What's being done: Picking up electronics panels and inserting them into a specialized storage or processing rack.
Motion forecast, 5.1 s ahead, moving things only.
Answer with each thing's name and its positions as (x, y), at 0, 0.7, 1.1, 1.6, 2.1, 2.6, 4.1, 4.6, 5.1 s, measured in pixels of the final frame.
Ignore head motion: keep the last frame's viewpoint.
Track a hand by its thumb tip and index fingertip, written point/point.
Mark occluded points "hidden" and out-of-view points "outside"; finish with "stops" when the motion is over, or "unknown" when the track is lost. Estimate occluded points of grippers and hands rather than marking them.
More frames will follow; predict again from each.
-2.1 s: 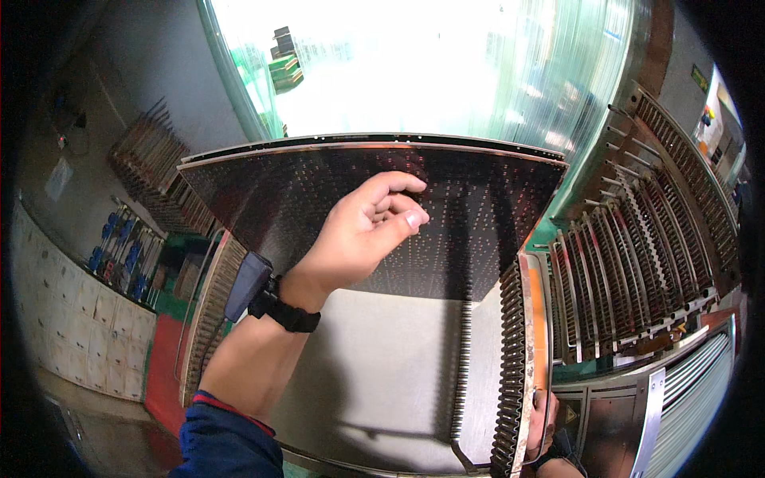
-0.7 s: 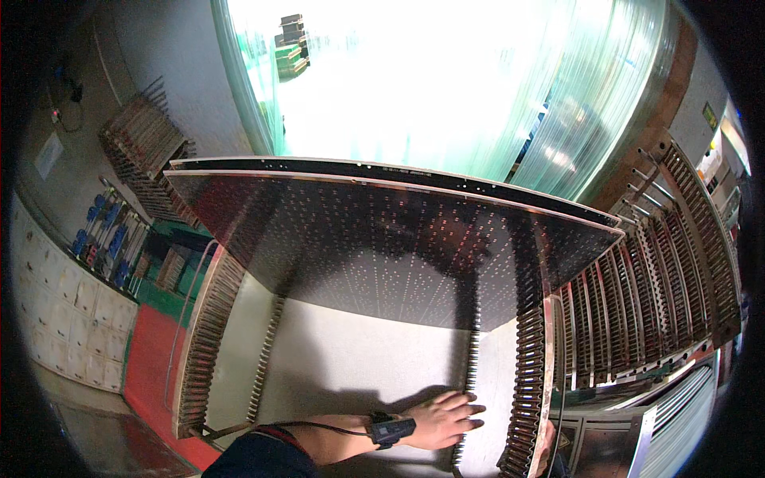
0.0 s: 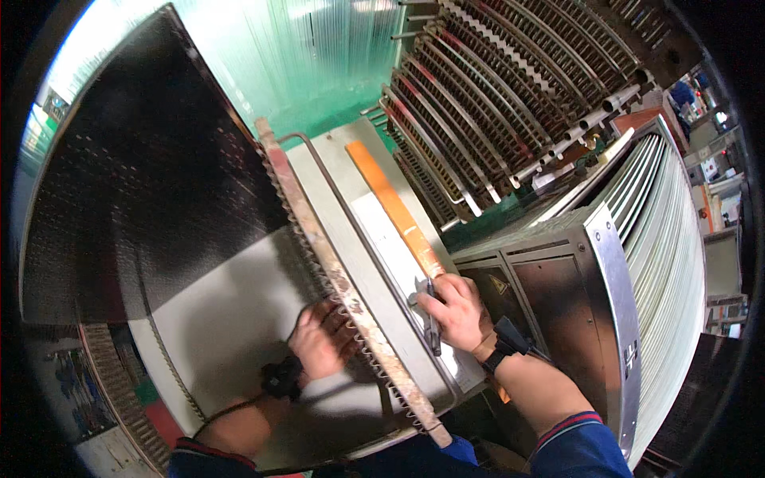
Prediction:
slotted metal panel rack: (257, 329) (260, 333) (261, 328) (255, 327) (252, 329) (253, 330) (258, 347) stops
black pen: (433, 317) (413, 329) (415, 332) (417, 332) (457, 345) (475, 367) (455, 346) stops
long orange strip: (400, 221) (400, 221) (409, 238) (413, 234) (446, 281) stops
left hand: (356, 340)/(356, 324) (338, 327)/(347, 301) (361, 342)/(359, 304) (289, 306)/(339, 295) (305, 297)/(334, 297) (289, 308)/(338, 296) (318, 467)/(314, 458) (330, 477)/(328, 471) outside
right hand: (434, 312)/(421, 299) (418, 322)/(404, 304) (417, 321)/(402, 305) (417, 324)/(403, 303) (443, 341)/(443, 325) (470, 384)/(469, 360) (456, 430)/(460, 420) (454, 436)/(460, 440) (456, 462)/(461, 458)

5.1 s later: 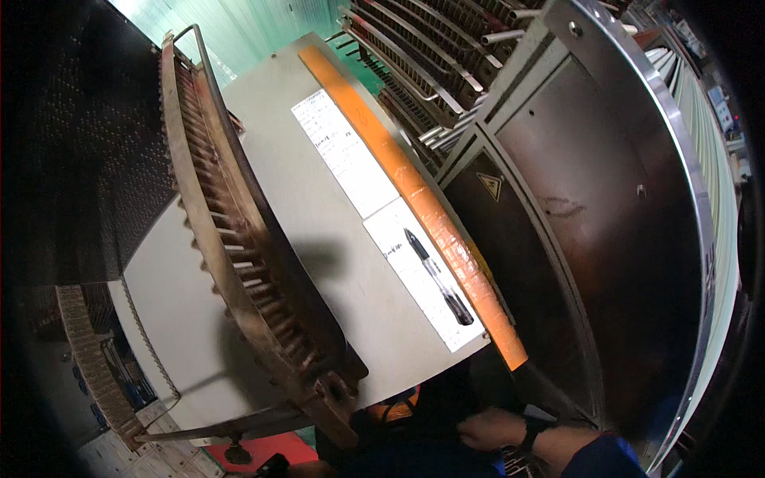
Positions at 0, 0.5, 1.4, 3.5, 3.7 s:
slotted metal panel rack: (209, 287) (209, 287) (209, 287) (224, 186) (218, 187)
left hand: (337, 463)/(334, 457) (344, 454)/(340, 449) (255, 454)/(242, 443) (206, 343)/(194, 340) (201, 338)/(182, 335)
right hand: (464, 441)/(472, 436) (463, 350)/(464, 341) (469, 335)/(474, 324) (528, 462)/(539, 457) unknown

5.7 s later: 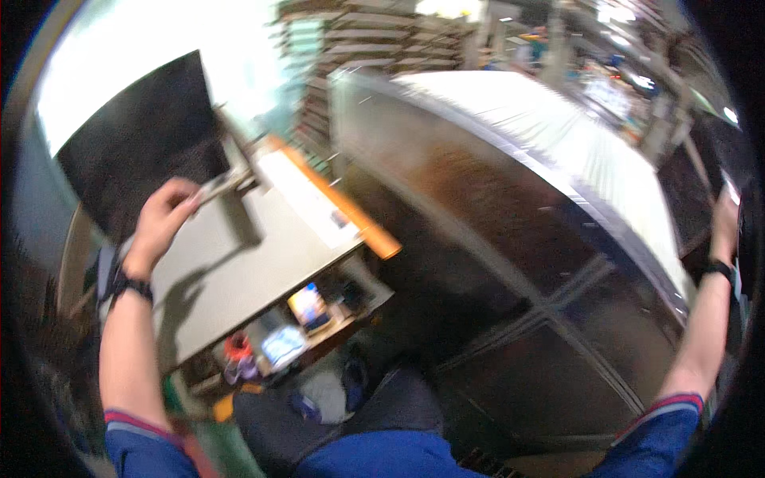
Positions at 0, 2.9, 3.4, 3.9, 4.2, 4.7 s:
slotted metal panel rack: (173, 209) (192, 314) stops
bunch of black circuit panels: (699, 179) (444, 19) (142, 92) (126, 115) (91, 117) (96, 132)

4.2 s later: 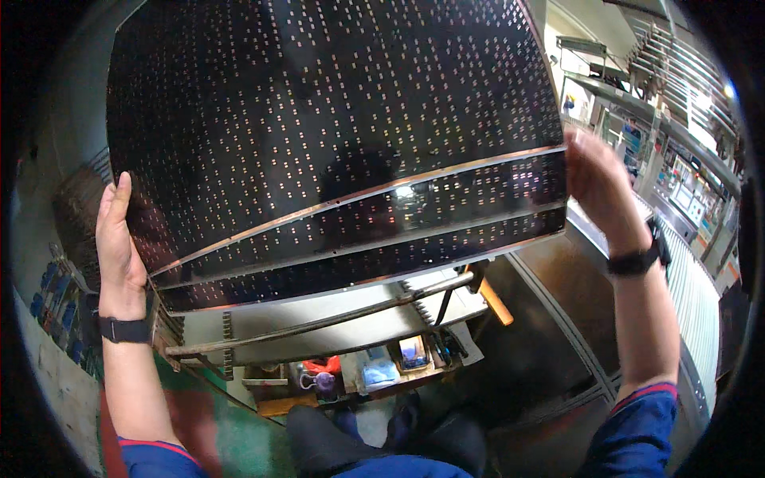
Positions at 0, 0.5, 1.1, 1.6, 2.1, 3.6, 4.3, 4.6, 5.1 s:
bunch of black circuit panels: (335, 131) (321, 143) (294, 146) (274, 162) (283, 119) (290, 129) (280, 130) (275, 129) (283, 137)
left hand: (123, 176)/(136, 166) (128, 182)/(137, 176) (131, 185)/(136, 193) (131, 177)/(133, 188) (147, 126)/(146, 130) (177, 146)/(162, 152) (189, 158)/(181, 157) (180, 157)/(174, 156) (185, 156)/(160, 165)
right hand: (578, 139)/(556, 136) (536, 188)/(527, 138) (535, 190)/(529, 162) (529, 181)/(518, 168) (479, 115)/(475, 109) (400, 141)/(410, 142) (409, 144)/(414, 142) (410, 140)/(415, 136) (398, 156)/(408, 153)

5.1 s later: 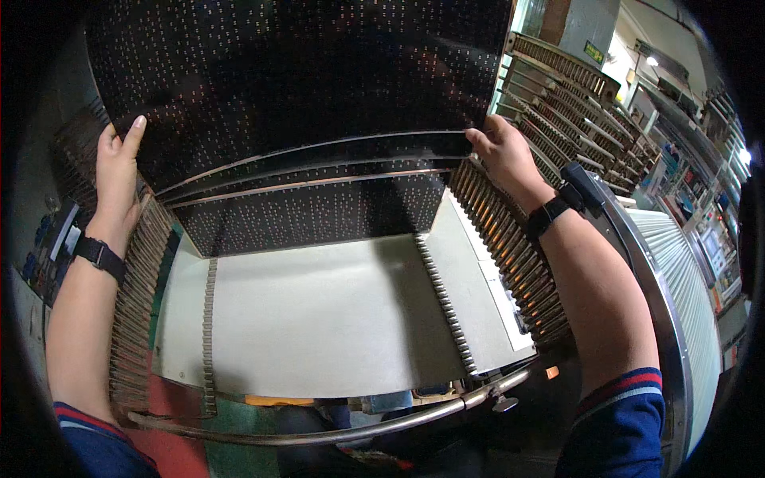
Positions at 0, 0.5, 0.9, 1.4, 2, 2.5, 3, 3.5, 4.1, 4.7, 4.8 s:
slotted metal panel rack: (329, 317) (329, 317) (329, 317) (329, 317) (329, 317) (329, 317) (329, 317) (329, 317) (329, 317) (329, 317) (344, 324)
bunch of black circuit panels: (299, 78) (313, 78) (298, 38) (247, 4) outside hidden outside (310, 43) (303, 71) (334, 149) (334, 149)
left hand: (142, 110)/(119, 121) (157, 117)/(149, 110) (139, 102)/(124, 101) unknown
right hand: (469, 133)/(480, 131) (475, 139)/(484, 146) (496, 120)/(500, 127) (665, 185)/(650, 173) (704, 287)/(696, 272) unknown

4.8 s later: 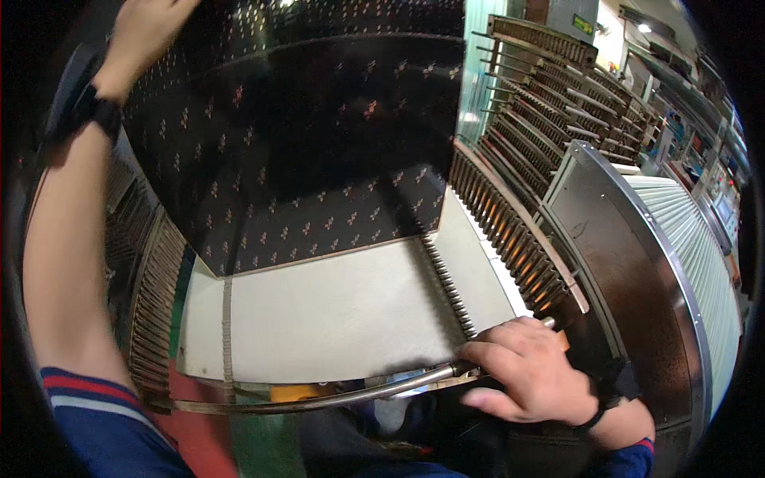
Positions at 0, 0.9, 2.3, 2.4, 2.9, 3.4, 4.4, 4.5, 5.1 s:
slotted metal panel rack: (341, 311) (345, 281) (338, 285) stops
bunch of black circuit panels: (305, 149) (327, 164) (295, 148) stops
handwritten paper slip: hidden hidden (502, 347) (511, 355) (418, 410) (386, 364) hidden hidden hidden
left hand: outside (265, 87)/(254, 52) (321, 253)/(318, 225) (330, 255)/(328, 227) (375, 273)/(401, 246) (298, 243)/(425, 234) unknown
right hand: (460, 402)/(471, 356) (466, 382)/(476, 357) (515, 360)/(518, 356) (526, 374)/(525, 371) (467, 457)/(451, 452) (421, 422)/(400, 416) (535, 290)/(533, 277) (532, 288)/(530, 276) unknown

